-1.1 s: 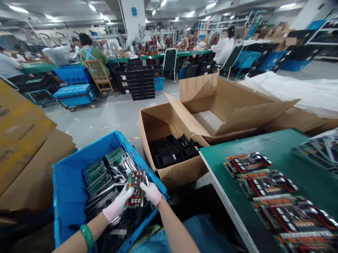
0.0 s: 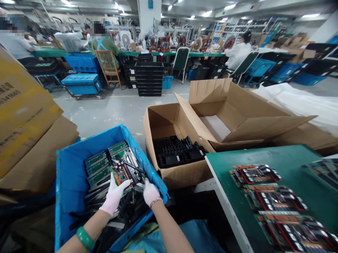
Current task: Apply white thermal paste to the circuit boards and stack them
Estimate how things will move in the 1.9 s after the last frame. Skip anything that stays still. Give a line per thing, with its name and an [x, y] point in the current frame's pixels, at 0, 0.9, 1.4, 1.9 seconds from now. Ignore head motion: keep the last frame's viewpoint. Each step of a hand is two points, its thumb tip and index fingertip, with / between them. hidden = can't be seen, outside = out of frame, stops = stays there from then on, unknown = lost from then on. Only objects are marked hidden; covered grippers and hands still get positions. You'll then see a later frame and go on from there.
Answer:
red and green circuit board: [121, 175] [123, 175] [120, 176] [121, 187]
left hand: [131, 179]/[121, 169] [131, 176]/[121, 167] [126, 183]/[120, 167] [120, 192]/[127, 174]
right hand: [145, 186]/[144, 180] [140, 190]/[137, 182] [142, 187]/[146, 173] [142, 188]/[144, 176]

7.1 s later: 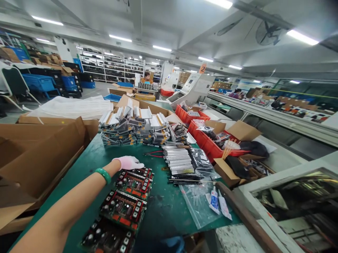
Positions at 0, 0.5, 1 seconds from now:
row of stacked circuit boards: [123, 209] [147, 196] [155, 182]
left hand: [146, 166]/[139, 168] [143, 160]/[136, 165] [142, 161]/[140, 158]

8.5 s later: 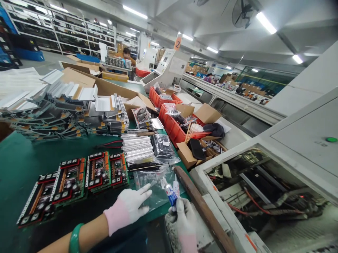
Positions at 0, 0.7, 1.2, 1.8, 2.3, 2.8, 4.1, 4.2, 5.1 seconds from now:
white and blue thermal paste tube: [171, 195] [107, 222] [74, 220] [60, 233] [79, 243] [96, 230] [100, 229] [98, 231] [103, 228]
red and green circuit board: [39, 199] [39, 199] [39, 199] [39, 199] [39, 199] [39, 199] outside outside outside
left hand: [145, 207]/[151, 193] [101, 217]/[106, 226] [69, 243]/outside [52, 244]/[55, 230] outside/[72, 248] outside/[68, 225] outside outside outside
right hand: [178, 197]/[174, 207] [112, 238]/[107, 246] [83, 235]/[79, 232] [69, 228]/[68, 233] [85, 232]/[88, 222] [101, 226]/[104, 220] [105, 233]/[109, 225] [103, 236]/[106, 228] [105, 229]/[111, 221]

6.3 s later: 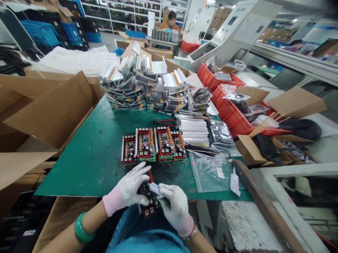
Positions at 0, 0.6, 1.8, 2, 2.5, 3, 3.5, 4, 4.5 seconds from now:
white and blue thermal paste tube: [155, 189] [168, 192] [178, 207] [176, 211] [184, 201] [184, 189] [182, 182] [183, 183] [169, 187]
red and green circuit board: [148, 195] [149, 194] [148, 191] [148, 191] [145, 188] [132, 171] [98, 133] stops
red and green circuit board: [129, 149] [129, 149] [129, 149] [129, 149] [129, 149] [129, 149] [129, 149] [123, 159] [135, 216]
left hand: [150, 206]/[148, 181] [150, 213]/[149, 183] [154, 219]/[149, 204] [153, 211]/[150, 210] [152, 213]/[149, 211] [136, 191]/[132, 190] [93, 141]/[95, 138] [124, 145]/[124, 144] [135, 195]/[140, 191]
right hand: [162, 194]/[157, 192] [177, 195]/[173, 192] [185, 207]/[183, 202] [185, 213]/[183, 209] [191, 201]/[189, 197] [191, 188]/[187, 185] [188, 182]/[187, 181] [189, 183]/[187, 179] [176, 190]/[175, 184]

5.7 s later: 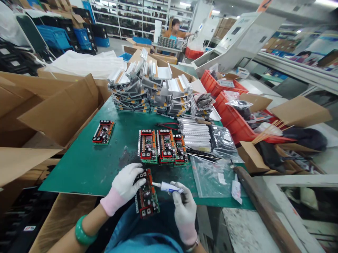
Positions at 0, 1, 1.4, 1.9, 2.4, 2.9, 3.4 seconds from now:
white and blue thermal paste tube: [168, 188] [152, 192] [169, 197] [164, 198] [171, 199] [173, 214] [176, 203]
red and green circuit board: [146, 193] [146, 196] [149, 195] [149, 194] [148, 192] [145, 191] [140, 188]
left hand: [145, 181]/[143, 173] [149, 201]/[146, 183] [148, 223]/[150, 188] [152, 228]/[150, 195] [150, 220]/[149, 195] [150, 212]/[146, 212] [146, 211]/[145, 209]
right hand: [174, 190]/[174, 185] [156, 202]/[150, 200] [176, 199]/[173, 196] [171, 200]/[168, 198] [178, 201]/[177, 197] [180, 218]/[179, 216] [183, 203]/[182, 201]

